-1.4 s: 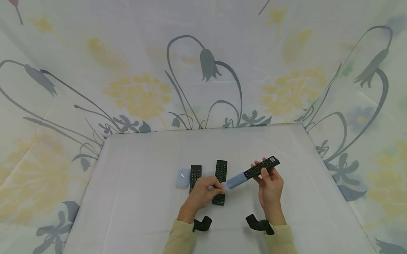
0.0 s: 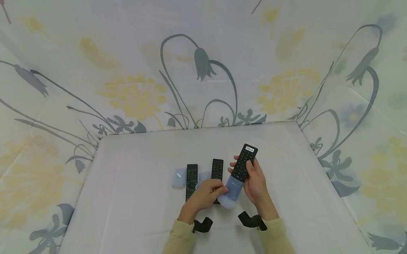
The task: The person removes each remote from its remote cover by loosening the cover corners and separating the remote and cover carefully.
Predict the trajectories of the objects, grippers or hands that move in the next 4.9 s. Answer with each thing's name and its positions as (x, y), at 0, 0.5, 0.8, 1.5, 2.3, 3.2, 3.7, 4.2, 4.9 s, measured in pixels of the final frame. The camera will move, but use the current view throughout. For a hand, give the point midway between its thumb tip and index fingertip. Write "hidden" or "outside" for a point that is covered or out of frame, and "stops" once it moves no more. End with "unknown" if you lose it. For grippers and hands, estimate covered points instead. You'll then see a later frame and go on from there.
black remote with white label: (242, 167) (238, 169) (235, 168) (222, 163) (223, 162) (226, 159) (221, 160) (220, 160) (216, 162)
translucent light blue remote cover: (231, 193) (228, 198) (226, 196) (223, 191) (227, 191) (228, 188) (229, 190) (227, 189) (224, 190)
left hand: (228, 191) (232, 183) (229, 182) (223, 176) (224, 180) (223, 179) (220, 180) (218, 180) (216, 168)
right hand: (249, 154) (243, 156) (239, 157) (228, 177) (232, 178) (233, 174) (233, 178) (231, 182) (225, 179)

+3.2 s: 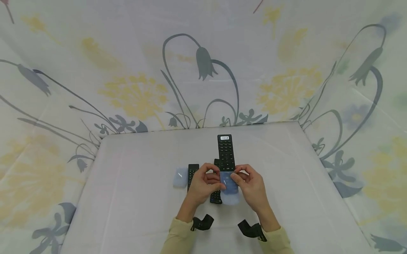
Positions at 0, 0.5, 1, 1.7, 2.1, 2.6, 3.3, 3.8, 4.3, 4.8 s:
black remote with white label: (227, 159) (222, 160) (222, 160) (217, 163) (212, 178) (217, 188) (225, 200) (214, 173) (206, 168) (205, 166)
translucent light blue remote cover: (230, 188) (230, 190) (228, 189) (225, 191) (226, 201) (236, 188) (240, 185) (235, 185) (221, 190) (219, 189)
left hand: (224, 179) (221, 180) (219, 180) (217, 168) (212, 167) (211, 182) (230, 195) (211, 174) (210, 169) (208, 167)
right hand: (234, 174) (234, 179) (232, 182) (227, 179) (225, 188) (239, 183) (245, 176) (239, 181) (225, 190) (224, 193)

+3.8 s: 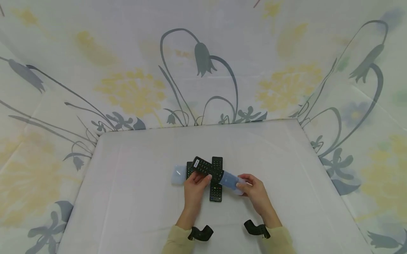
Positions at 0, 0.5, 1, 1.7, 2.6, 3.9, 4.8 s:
black remote with white label: (213, 171) (205, 166) (204, 164) (202, 164) (203, 163) (206, 163) (230, 169)
translucent light blue remote cover: (233, 183) (220, 188) (217, 187) (216, 190) (216, 190) (211, 194) (223, 200)
left hand: (210, 172) (209, 167) (207, 165) (205, 164) (206, 162) (208, 161) (226, 179)
right hand: (238, 179) (224, 188) (222, 191) (222, 194) (220, 196) (217, 186) (230, 168)

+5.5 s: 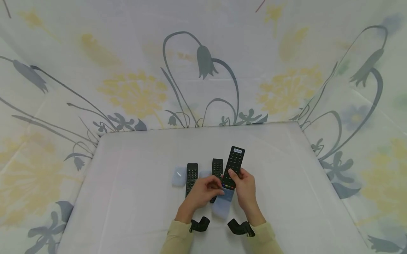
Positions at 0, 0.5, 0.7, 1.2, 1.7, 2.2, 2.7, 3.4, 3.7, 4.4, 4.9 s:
black remote with white label: (231, 171) (235, 170) (235, 169) (238, 168) (236, 166) (240, 167) (241, 169) (241, 169) (242, 170) stops
translucent light blue remote cover: (223, 204) (225, 203) (225, 203) (227, 202) (228, 200) (225, 195) (224, 200) (223, 200) (222, 200) (222, 199) (224, 195)
left hand: (224, 189) (223, 188) (223, 188) (225, 188) (227, 182) (234, 186) (233, 187) (231, 187) (231, 190) (230, 192) (231, 182)
right hand: (231, 168) (234, 166) (236, 165) (239, 163) (237, 163) (239, 162) (241, 164) (245, 163) (248, 162) stops

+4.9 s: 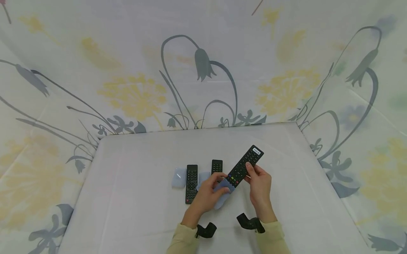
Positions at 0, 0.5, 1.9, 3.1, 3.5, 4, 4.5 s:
translucent light blue remote cover: (223, 195) (226, 196) (230, 202) stops

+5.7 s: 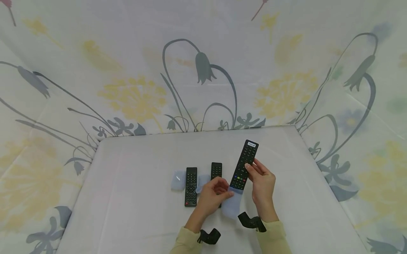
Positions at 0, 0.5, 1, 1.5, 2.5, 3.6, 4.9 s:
black remote with white label: (244, 167) (245, 166) (246, 166) (247, 166) (256, 167) (253, 178) (248, 185)
translucent light blue remote cover: (232, 204) (239, 206) (237, 208) (236, 207) (231, 207) (230, 193) (232, 190)
left hand: (232, 189) (234, 195) (233, 194) (234, 194) (228, 194) (228, 179) (229, 179)
right hand: (251, 160) (253, 161) (254, 161) (255, 161) (263, 161) (260, 170) (252, 178)

